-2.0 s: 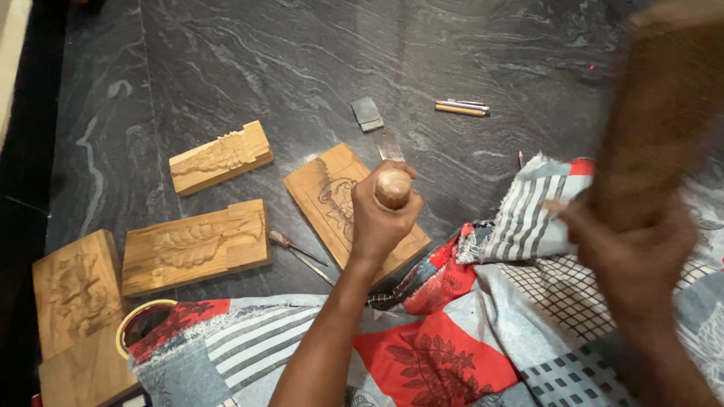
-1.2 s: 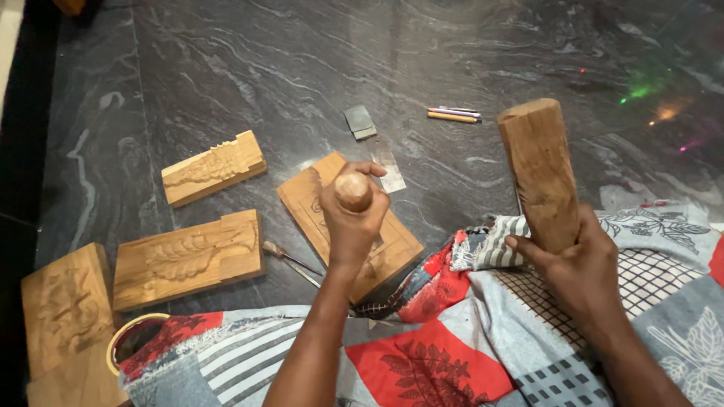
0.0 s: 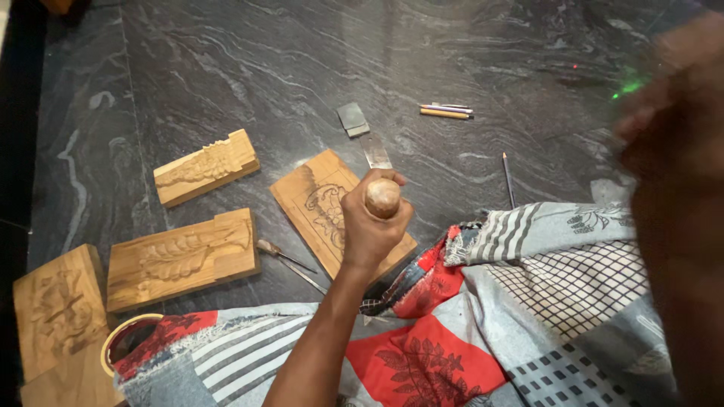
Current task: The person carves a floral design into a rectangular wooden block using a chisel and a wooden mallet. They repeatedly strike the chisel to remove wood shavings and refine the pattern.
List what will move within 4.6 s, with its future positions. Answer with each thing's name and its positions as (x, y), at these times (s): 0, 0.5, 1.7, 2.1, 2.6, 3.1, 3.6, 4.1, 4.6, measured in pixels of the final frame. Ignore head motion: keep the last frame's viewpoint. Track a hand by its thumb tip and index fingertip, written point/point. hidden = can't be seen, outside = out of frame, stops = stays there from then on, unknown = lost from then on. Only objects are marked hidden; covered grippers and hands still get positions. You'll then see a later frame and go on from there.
wooden mallet: (684, 102) (529, 165) (704, 122) (517, 145) (521, 171) (680, 123) (525, 161) (521, 175) (702, 161)
large wooden-handled chisel: (381, 200) (339, 192) (388, 193) (376, 192) (357, 193) (402, 200) (370, 191) (361, 190) (412, 198)
left hand: (403, 200)/(401, 186) (370, 187)/(366, 178) (408, 194)/(406, 179) (398, 194)/(396, 178) (384, 187)/(383, 179) (419, 197)/(418, 180) (395, 192)/(395, 176) (389, 188)/(388, 176) (427, 199)/(426, 180)
right hand: (491, 201)/(506, 163) (494, 227)/(530, 193) (537, 178)/(571, 135) (491, 223)/(528, 191) (498, 236)/(533, 212) (583, 180)/(602, 174) (497, 230)/(532, 205) (496, 242)/(528, 217) (583, 186)/(608, 177)

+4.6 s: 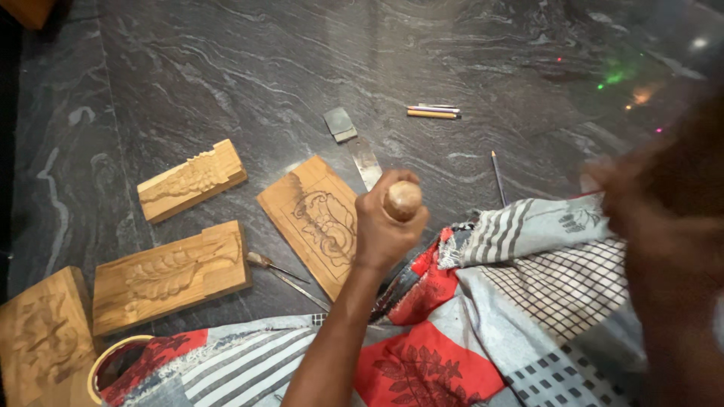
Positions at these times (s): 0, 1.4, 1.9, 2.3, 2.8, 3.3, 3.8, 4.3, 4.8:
wooden mallet: (690, 158) (508, 179) (721, 203) outside (436, 177) (543, 166) (536, 170) (637, 129) (458, 172)
large wooden-handled chisel: (402, 202) (391, 185) (381, 203) (408, 180) (399, 207) (357, 197) (363, 195) (405, 179) (400, 195)
left hand: (417, 203)/(415, 183) (412, 187)/(410, 171) (407, 201)/(406, 182) (427, 186)/(423, 171) (422, 207)/(419, 191) (384, 192)/(384, 178) (389, 190)/(390, 177) (422, 185)/(423, 170) (418, 195)/(414, 179)
right hand: (572, 186)/(597, 176) (490, 247)/(520, 220) (590, 185)/(607, 184) (529, 218)/(549, 201) (506, 222)/(512, 185) (508, 234)/(544, 206) (505, 237)/(539, 212) (556, 206)/(599, 189) (498, 223)/(517, 191)

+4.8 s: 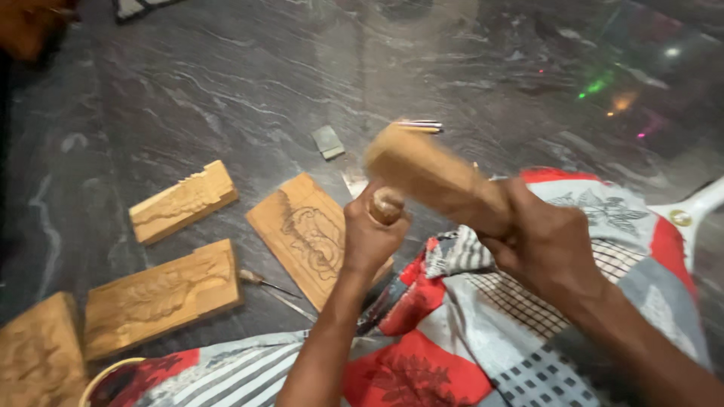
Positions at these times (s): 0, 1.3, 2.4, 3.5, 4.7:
wooden mallet: (439, 181) (382, 200) (393, 178) (440, 203) (430, 206)
large wooden-handled chisel: (386, 206) (292, 219) (315, 265) (225, 225) (236, 224)
left hand: (403, 204)/(399, 190) (305, 236)/(295, 241) (325, 269)/(296, 255) (251, 208)/(234, 198) (257, 196)/(258, 200)
right hand: (480, 228)/(496, 197) (375, 246)/(385, 234) (386, 224)/(406, 204) (426, 260)/(430, 248) (421, 264)/(427, 251)

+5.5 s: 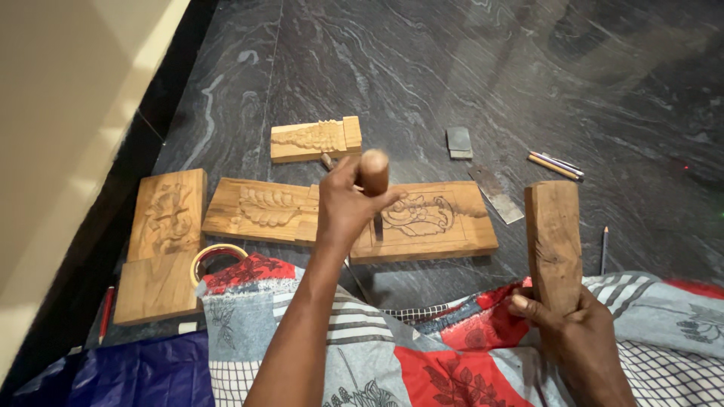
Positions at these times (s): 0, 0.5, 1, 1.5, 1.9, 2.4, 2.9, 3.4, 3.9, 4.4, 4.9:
wooden mallet: (554, 249) (558, 248) (553, 249) (547, 251) (543, 253) (542, 252) (444, 181) (526, 220) (527, 220) (525, 222) (446, 228)
large wooden-handled chisel: (376, 184) (372, 194) (353, 200) (349, 196) (346, 195) (346, 194) (376, 223) (341, 199) (349, 200) (349, 198) (384, 230)
left hand: (400, 192)/(378, 166) (383, 226)/(375, 225) (378, 236)/(373, 230) (374, 235)/(371, 229) (376, 236)/(372, 230) (375, 235)/(373, 232) (378, 243)/(379, 236) (376, 234)/(372, 228) (378, 236)/(373, 231) (379, 236)/(375, 232) (381, 244)/(385, 235)
right hand: (519, 301)/(528, 291) (522, 300)/(530, 288) (517, 304)/(528, 290) (513, 306)/(524, 290) (512, 308)/(526, 290) (508, 306)/(527, 287) (485, 244)/(506, 213) (505, 278)/(546, 266) (502, 277)/(542, 260) (497, 279)/(535, 256) (493, 267)/(503, 231)

